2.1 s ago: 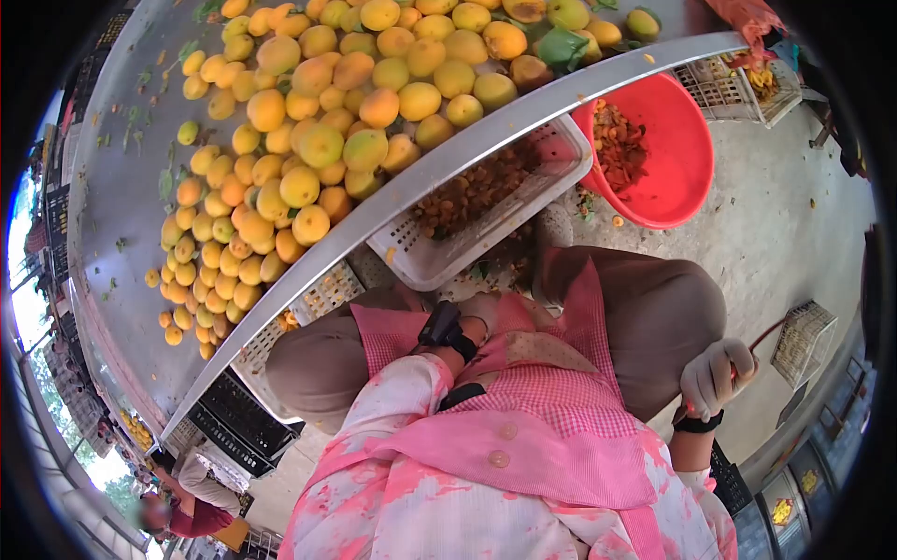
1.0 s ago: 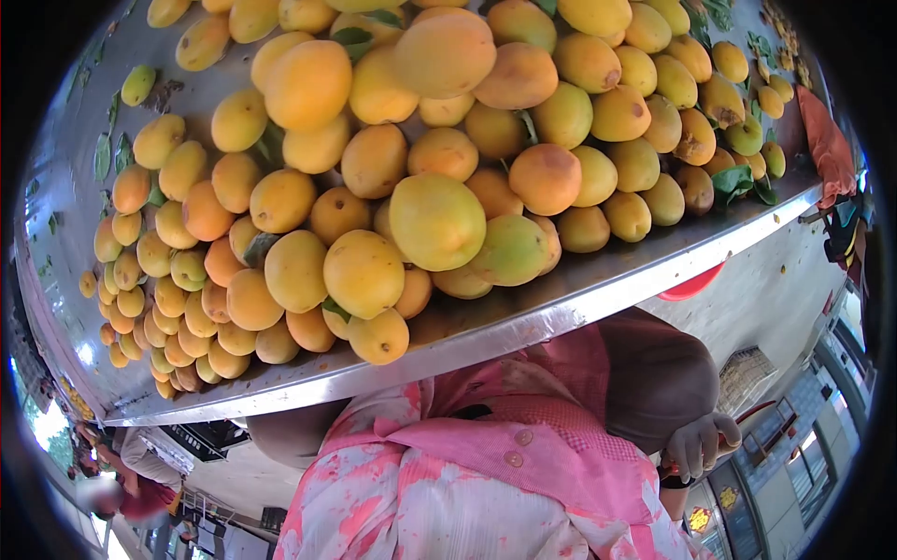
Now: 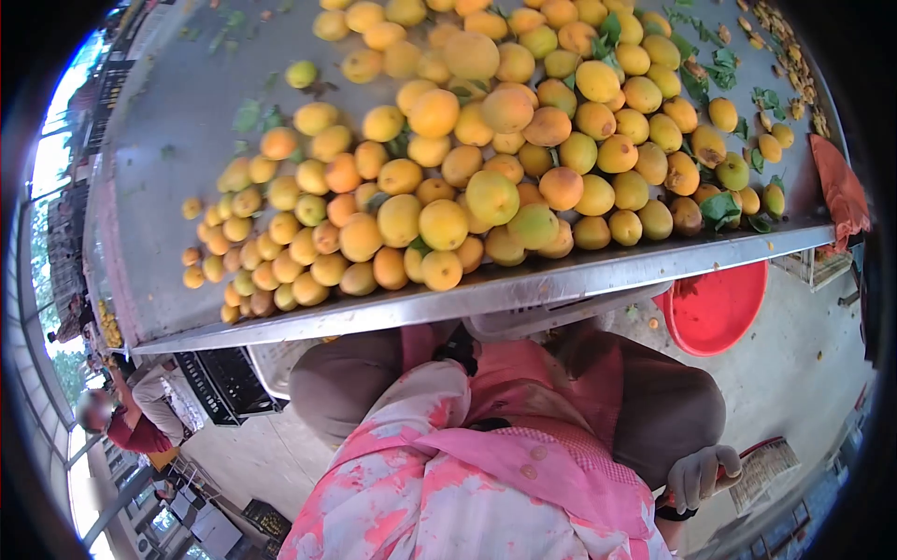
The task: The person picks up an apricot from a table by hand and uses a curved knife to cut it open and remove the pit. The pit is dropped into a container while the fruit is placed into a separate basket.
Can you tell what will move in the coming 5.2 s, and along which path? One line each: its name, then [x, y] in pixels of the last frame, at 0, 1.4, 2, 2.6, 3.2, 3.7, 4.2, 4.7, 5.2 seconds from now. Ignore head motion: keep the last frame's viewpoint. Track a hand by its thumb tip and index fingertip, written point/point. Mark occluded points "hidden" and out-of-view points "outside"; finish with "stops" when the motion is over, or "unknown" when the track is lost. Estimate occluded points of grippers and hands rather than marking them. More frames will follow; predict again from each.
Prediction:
curved knife with red handle: [732, 468] [674, 468] [667, 455] [642, 491] outside outside outside outside [550, 557]
yellow-orange apricot: [193, 277] [193, 277] [195, 277] [217, 389] outside outside outside [510, 516] [498, 534]
left hand: [501, 346]/[502, 340] [222, 341]/[216, 331] [198, 282]/[184, 276] [192, 429]/[199, 381] outside outside outside [512, 550]/[520, 518] outside/[508, 533]
right hand: [740, 471]/[732, 476] [704, 460]/[694, 443] [698, 448]/[689, 424] [634, 498]/[635, 461] outside outside outside outside/[565, 551] outside/[545, 548]

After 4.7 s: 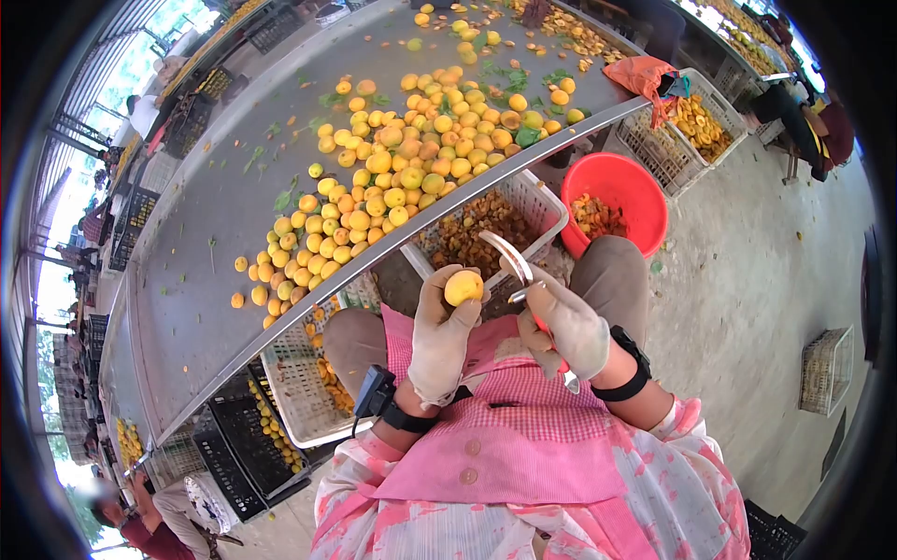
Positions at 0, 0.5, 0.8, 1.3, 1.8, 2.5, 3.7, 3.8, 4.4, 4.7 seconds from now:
curved knife with red handle: [527, 286] [516, 309] [510, 315] [516, 313] [536, 299] [516, 313] [522, 318] [519, 318] stops
yellow-orange apricot: [464, 288] [452, 287] [450, 286] [457, 288] [473, 286] [488, 303] [497, 312] [500, 310] [491, 308] [487, 307]
left hand: [471, 297]/[462, 268] [451, 302]/[449, 260] [450, 299]/[446, 260] [466, 302]/[452, 266] [465, 301]/[459, 257] [490, 322]/[492, 280] [510, 327]/[503, 286] [499, 327]/[506, 288] [500, 331]/[501, 292] [507, 337]/[484, 284]
right hand: [535, 288]/[504, 269] [516, 330]/[513, 316] [512, 335]/[509, 323] [518, 333]/[528, 317] [537, 317]/[532, 277] [515, 336]/[520, 278] [511, 342]/[518, 277] [508, 342]/[519, 272] [505, 338]/[512, 273] [501, 341]/[506, 272]

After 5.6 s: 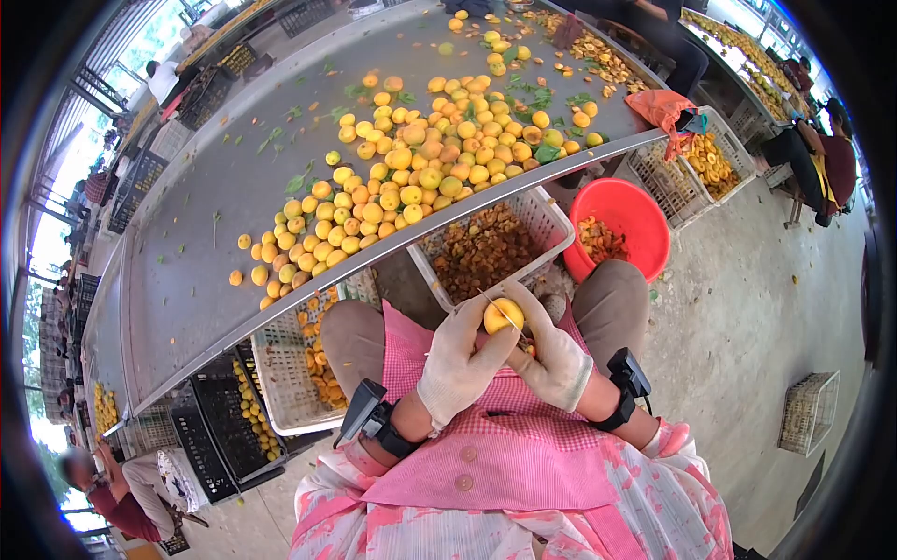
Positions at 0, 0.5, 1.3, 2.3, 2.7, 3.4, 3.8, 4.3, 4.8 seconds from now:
curved knife with red handle: [516, 329] [502, 328] [502, 343] [523, 322] [486, 356] [538, 321] [616, 267] [518, 294] [514, 309]
yellow-orange apricot: [503, 318] [495, 327] [494, 339] [475, 346] [449, 357] [321, 341] [453, 312] [485, 323] [479, 328]
left hand: [510, 335]/[501, 300] [522, 340]/[494, 310] [506, 354]/[497, 330] [483, 352]/[496, 328] [468, 363]/[479, 344] [325, 341]/[323, 323] [469, 324]/[467, 295] [491, 337]/[494, 289] [485, 347]/[488, 296]
right hand: [501, 349]/[511, 284] [494, 358]/[481, 300] [496, 363]/[480, 310] [502, 347]/[498, 302] [479, 370]/[459, 315] [533, 323]/[510, 334] [559, 276]/[540, 266] [490, 310]/[489, 286] [484, 334]/[480, 334]

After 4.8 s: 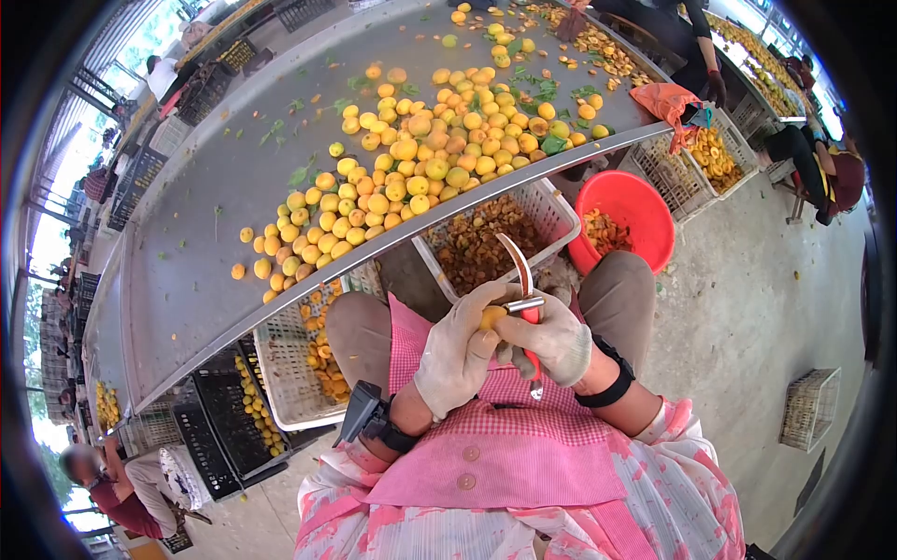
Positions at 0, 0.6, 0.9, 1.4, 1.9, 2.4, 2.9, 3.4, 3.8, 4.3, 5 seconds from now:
curved knife with red handle: [527, 298] [520, 303] [513, 304] [501, 310] [532, 301] [657, 272] [635, 316] [628, 254] [633, 254] [619, 273] [621, 249]
yellow-orange apricot: [492, 318] [486, 323] [462, 315] [413, 334] [292, 337] [505, 309] [516, 323] [523, 338] [527, 336] [523, 358] [495, 306]
left hand: [500, 337]/[501, 285] [468, 319]/[498, 292] [434, 301]/[478, 301] [429, 337]/[419, 315] [298, 339]/[287, 325] [530, 320]/[522, 307] [552, 335]/[538, 312] [554, 353]/[544, 324] [551, 352]/[549, 329] [548, 368]/[532, 306] [506, 317]/[512, 279]
right hand: [497, 324]/[492, 324] [496, 332]/[487, 329] [488, 334]/[473, 309] [480, 333]/[471, 303] [513, 310]/[516, 341] [614, 244]/[608, 286] [563, 303]/[564, 312] [596, 235]/[593, 288] [603, 233]/[600, 285] [585, 258]/[585, 313] [586, 241]/[568, 264]

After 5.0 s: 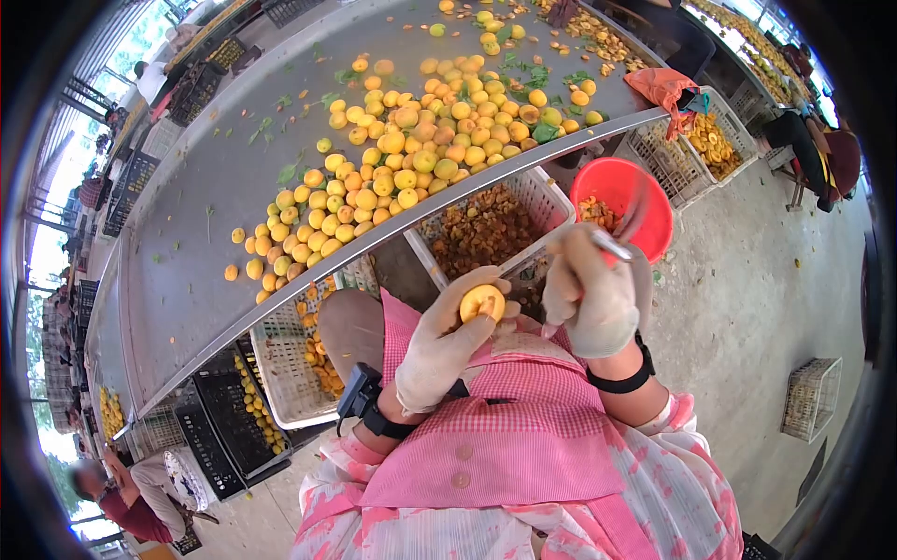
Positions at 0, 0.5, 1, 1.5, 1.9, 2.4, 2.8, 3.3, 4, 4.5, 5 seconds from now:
curved knife with red handle: [612, 245] [513, 288] [522, 295] [496, 288] [507, 227] [518, 262] [532, 268] [529, 264] [501, 277] [507, 290] [502, 281]
yellow-orange apricot: [482, 305] [479, 314] [475, 325] [457, 325] [303, 330] hidden hidden hidden hidden hidden hidden
yellow apricot: [254, 269] [254, 269] [254, 269] [254, 269] [254, 269] [254, 269] [253, 262] [272, 249] [473, 288] [472, 301] [470, 288]
left hand: [493, 317]/[500, 277] [506, 332]/[482, 282] [504, 340]/[489, 296] [476, 337]/[467, 299] [315, 327]/[301, 316] [272, 277]/[257, 269] [264, 262]/[248, 264] [283, 253]/[267, 240] [475, 303]/[479, 267] [486, 319]/[480, 276] [485, 303]/[475, 267]
right hand: [575, 237]/[556, 262] [481, 312]/[484, 298] [489, 318]/[480, 322] [476, 316]/[470, 321] [487, 239]/[484, 225] [503, 273]/[492, 269] [521, 264]/[506, 267] [527, 262]/[502, 266] [508, 290]/[490, 252] [501, 311]/[497, 258] [526, 267]/[533, 339]

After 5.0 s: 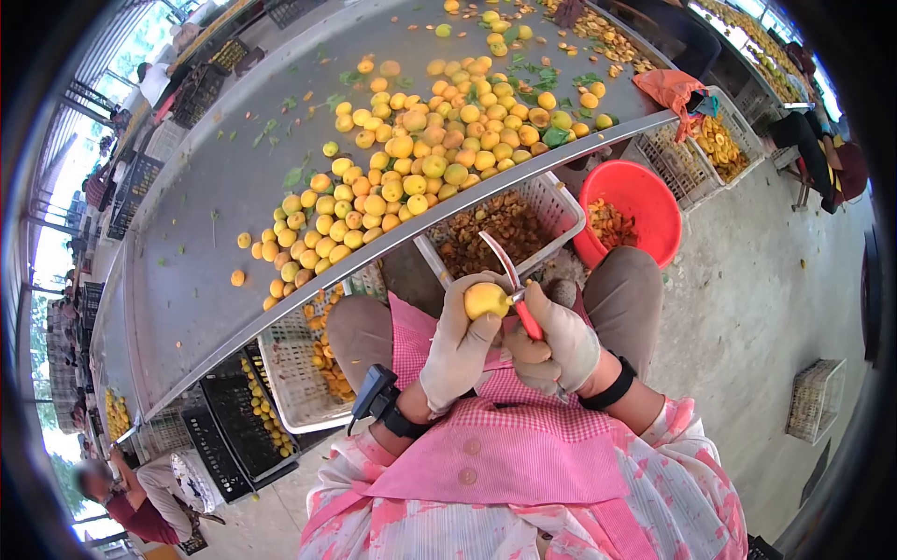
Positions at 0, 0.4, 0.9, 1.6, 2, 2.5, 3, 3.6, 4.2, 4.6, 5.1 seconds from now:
curved knife with red handle: [517, 294] [522, 299] [517, 320] [526, 320] [526, 320] [525, 318] [527, 311] [518, 308] [508, 314] [508, 327] [516, 342]
yellow apricot: [485, 301] [475, 293] [493, 311] [503, 308] [507, 310] [506, 311] [505, 301] [496, 301] [493, 310] [508, 327] [509, 339]
left hand: [500, 317]/[490, 279] [475, 306]/[487, 281] [505, 326]/[505, 293] [515, 328]/[510, 291] [518, 327]/[503, 280] [519, 328]/[500, 281] [512, 326]/[488, 275] [501, 316]/[507, 291] [519, 329]/[491, 288] [538, 346]/[505, 306] [521, 357]/[512, 321]
right hand: [542, 281]/[547, 352] [528, 317]/[524, 262] [517, 338]/[521, 279] [518, 340]/[528, 270] [519, 343]/[528, 271] [514, 346]/[525, 274] [514, 340]/[526, 265] [510, 338]/[517, 269] [503, 352]/[514, 277] [508, 354]/[495, 288] [504, 378]/[492, 322]

